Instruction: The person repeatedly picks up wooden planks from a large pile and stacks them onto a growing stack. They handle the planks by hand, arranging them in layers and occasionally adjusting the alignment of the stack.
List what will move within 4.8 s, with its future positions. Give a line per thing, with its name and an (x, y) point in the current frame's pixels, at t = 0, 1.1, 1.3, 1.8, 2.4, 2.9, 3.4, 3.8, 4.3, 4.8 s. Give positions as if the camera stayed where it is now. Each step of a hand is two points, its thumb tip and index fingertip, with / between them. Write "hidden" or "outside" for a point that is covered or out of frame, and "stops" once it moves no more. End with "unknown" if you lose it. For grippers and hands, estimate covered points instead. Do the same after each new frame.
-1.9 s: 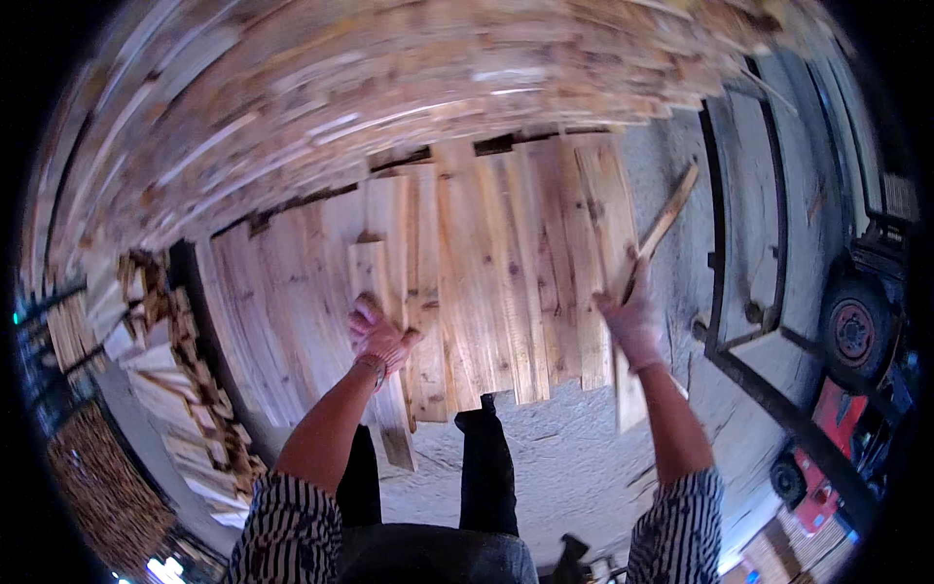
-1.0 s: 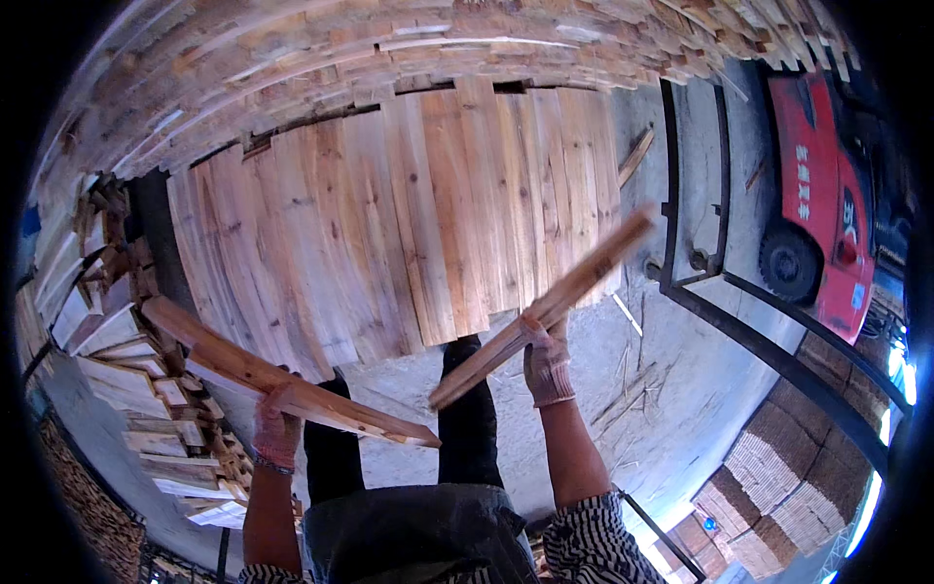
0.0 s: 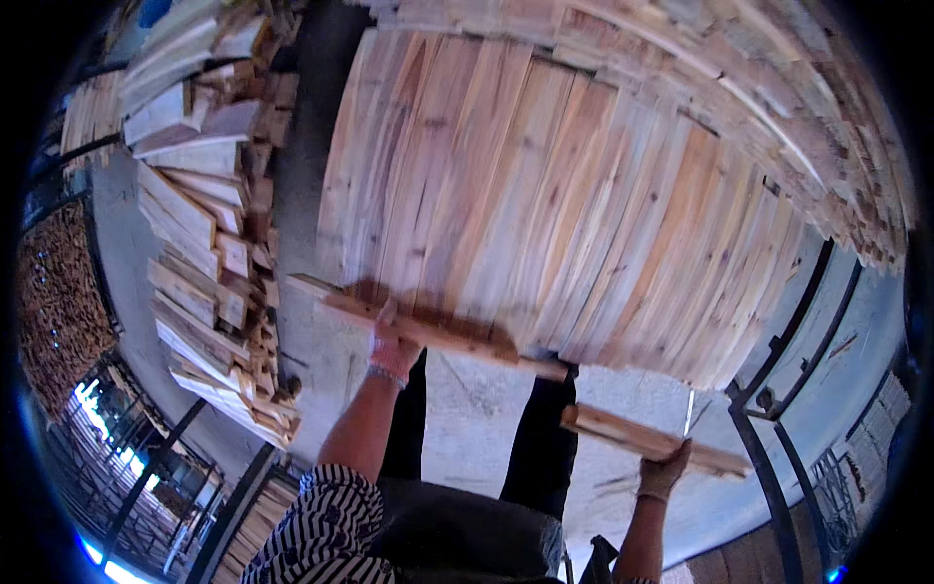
bunch of long wooden planks: (423, 333) (501, 110) (495, 111) (524, 101) (476, 92) (478, 99) (472, 95) (449, 221) (444, 274) (449, 294)
bunch of short wooden planks: (657, 442) (670, 284) (665, 282) (665, 287) (665, 288) (720, 218) (737, 212) (693, 308) (692, 302) (693, 332)
left hand: (391, 313)/(401, 307) (510, 134)/(535, 100) (497, 134)/(530, 95) (525, 117)/(548, 83) (457, 113)/(487, 65) (444, 119)/(474, 67) (451, 117)/(469, 57) (471, 248)/(476, 229) (450, 302)/(469, 255) (449, 314)/(464, 267)
right hand: (692, 440)/(677, 432) (657, 345)/(702, 315) (652, 341)/(694, 312) (656, 342)/(687, 319) (660, 346)/(694, 315) (722, 257)/(740, 211) (735, 218)/(743, 187) (687, 324)/(695, 293) (698, 330)/(714, 283) (699, 359)/(715, 320)

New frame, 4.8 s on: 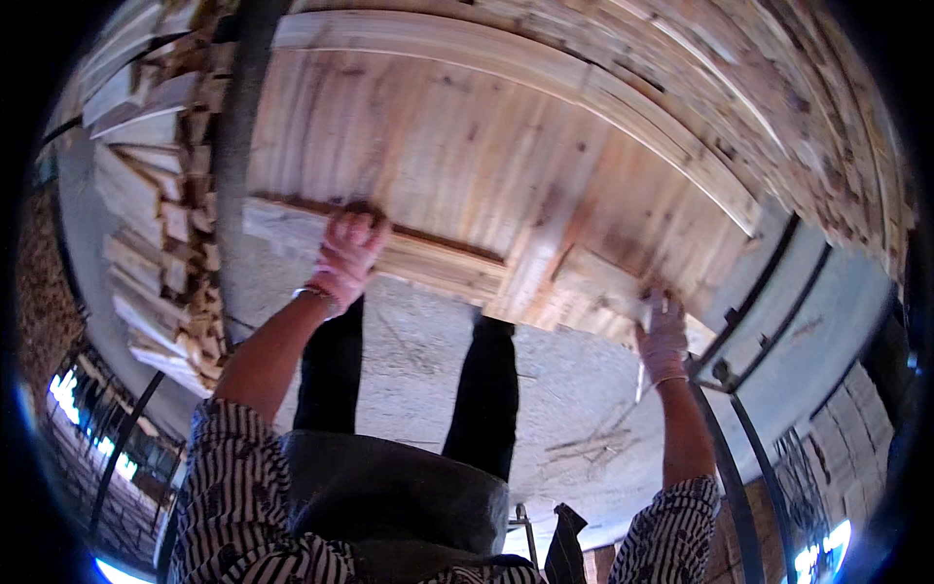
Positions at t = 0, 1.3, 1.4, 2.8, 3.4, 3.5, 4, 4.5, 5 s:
bunch of long wooden planks: (372, 248) (388, 222) stops
bunch of short wooden planks: (635, 296) (614, 313) stops
bundle of wooden planks: hidden (148, 335) (148, 335) (141, 334) (151, 322) (149, 326) (163, 380) (152, 406) (231, 322)
left hand: (376, 270)/(388, 221) (250, 418)/(262, 413) (229, 414)/(242, 408) (154, 363)/(162, 350) (163, 344)/(170, 335) (162, 345)/(170, 336) (186, 423)/(198, 405) (185, 466)/(203, 446) (234, 405)/(222, 338)
right hand: (643, 326)/(659, 286) (339, 394)/(351, 383) (324, 399)/(339, 390) (178, 372)/(199, 370) (169, 321)/(184, 295) (165, 327)/(182, 301) (193, 402)/(213, 385) (178, 433)/(196, 397) (265, 359)/(330, 310)

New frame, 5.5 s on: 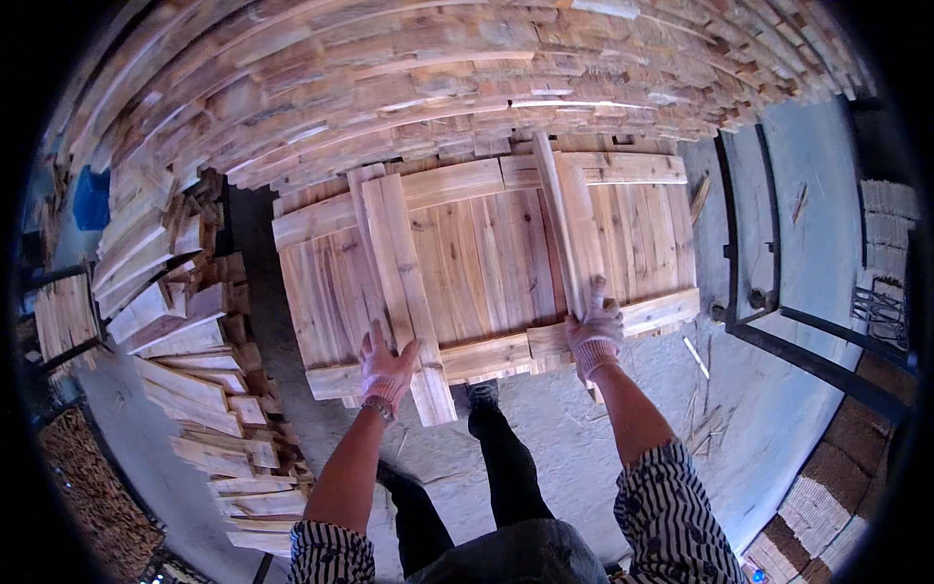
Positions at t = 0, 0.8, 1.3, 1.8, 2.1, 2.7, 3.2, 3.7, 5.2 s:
bundle of wooden planks: (397, 285) (345, 293) (346, 291) (338, 287) (336, 292) (337, 295) (335, 293) (340, 290) (343, 297)
left hand: (420, 349)/(369, 322) (372, 310)/(313, 299) (323, 302)/(281, 295) (316, 296)/(286, 284) (321, 299)/(286, 284) (320, 305)/(280, 291) (325, 307)/(276, 296) (339, 301)/(283, 289) (337, 300)/(282, 289)
right hand: (573, 319)/(606, 279) (445, 334)/(474, 285) (378, 297)/(396, 258) (354, 296)/(373, 259) (406, 293)/(436, 244) (551, 285)/(594, 252) (523, 299)/(560, 249) (411, 308)/(442, 269) (515, 280)/(536, 247)

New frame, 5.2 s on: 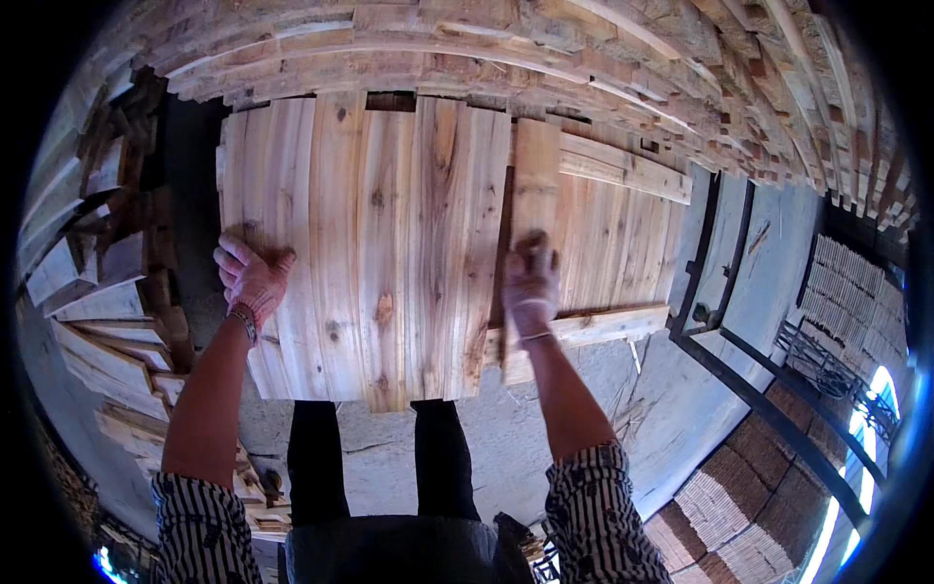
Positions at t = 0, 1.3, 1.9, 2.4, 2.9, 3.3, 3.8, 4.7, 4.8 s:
bundle of pale wooden planks: hidden (200, 497) (208, 489) (207, 500) (220, 538) (264, 544) (355, 500) (567, 246) (560, 251)
left hand: (288, 256)/(221, 237) (340, 530)/(338, 523) (279, 490)/(288, 472) (270, 497)/(279, 480) (265, 555)/(274, 536) (293, 578)/(297, 558) (404, 566)/(370, 546) (451, 294)/(374, 255) (451, 285)/(371, 250)
right hand: (504, 264)/(536, 233) (417, 471)/(412, 446) (238, 450)/(261, 441) (233, 479)/(251, 466) (289, 581)/(297, 557) (270, 552)/(274, 528) (400, 543)/(392, 498) (581, 299)/(595, 273) (575, 305)/(578, 277)

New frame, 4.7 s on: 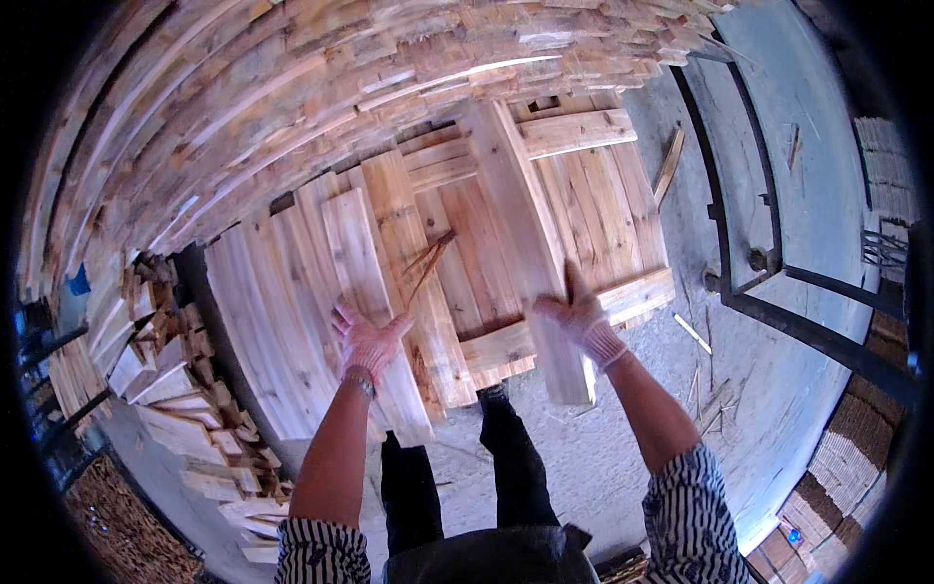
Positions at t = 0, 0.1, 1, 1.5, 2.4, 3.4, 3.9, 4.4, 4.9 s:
bundle of pale wooden planks: (518, 248) (505, 256) (485, 247) (492, 244) stops
bundle of brownish wooden planks: (221, 478) (221, 478) (221, 478) (221, 478) (221, 478) (221, 478) (224, 482) (227, 504) (227, 499)
left hand: (403, 329)/(330, 312) (406, 321)/(329, 308) (404, 326)/(334, 303) (386, 313)/(332, 306) (439, 337)/(386, 279) (372, 520)/(374, 515) (238, 485)/(257, 486) (248, 510)/(259, 492) (272, 511)/(278, 501)
right hand: (531, 301)/(561, 265) (523, 309)/(543, 277) (503, 288)/(517, 243) (512, 286)/(543, 241) (592, 260)/(609, 225) (468, 472)/(462, 443) (257, 460)/(262, 441) (258, 505)/(252, 478) (285, 529)/(274, 498)

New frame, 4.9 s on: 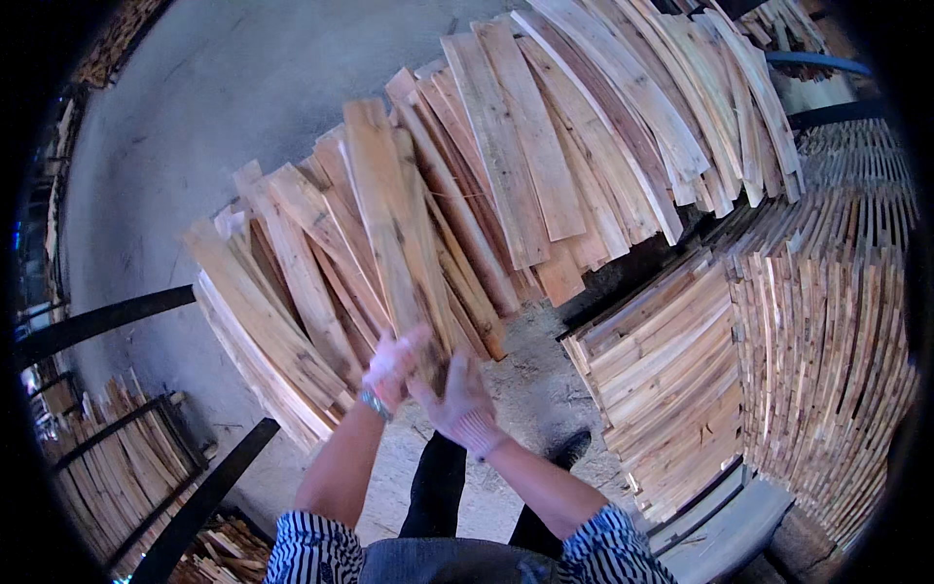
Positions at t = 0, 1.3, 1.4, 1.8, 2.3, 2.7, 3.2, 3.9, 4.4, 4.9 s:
bundle of brownish wooden planks: (401, 241) (748, 469) (726, 466) (730, 445) (698, 476) (711, 494) (714, 486) (713, 493) (682, 520) (647, 511)
single wooden plank: hidden hidden hidden (706, 424) (669, 406) (663, 397) (662, 387) (668, 399) (664, 395) (669, 419)
left hand: (419, 339)/(406, 325) (687, 490)/(688, 454) (676, 464)/(680, 448) (693, 448)/(691, 432) (644, 453)/(654, 403) (631, 452)/(646, 403) (622, 444)/(647, 396) (632, 452)/(655, 405) (642, 426)/(658, 391) (662, 441)/(661, 415)
right hand: (421, 384)/(461, 347) (702, 509)/(744, 493) (695, 501)/(733, 485) (703, 493)/(712, 473) (670, 473)/(683, 476) (688, 497)/(693, 492) (690, 479)/(704, 479) (692, 487)/(701, 488) (674, 513)/(663, 508) (643, 507)/(633, 502)

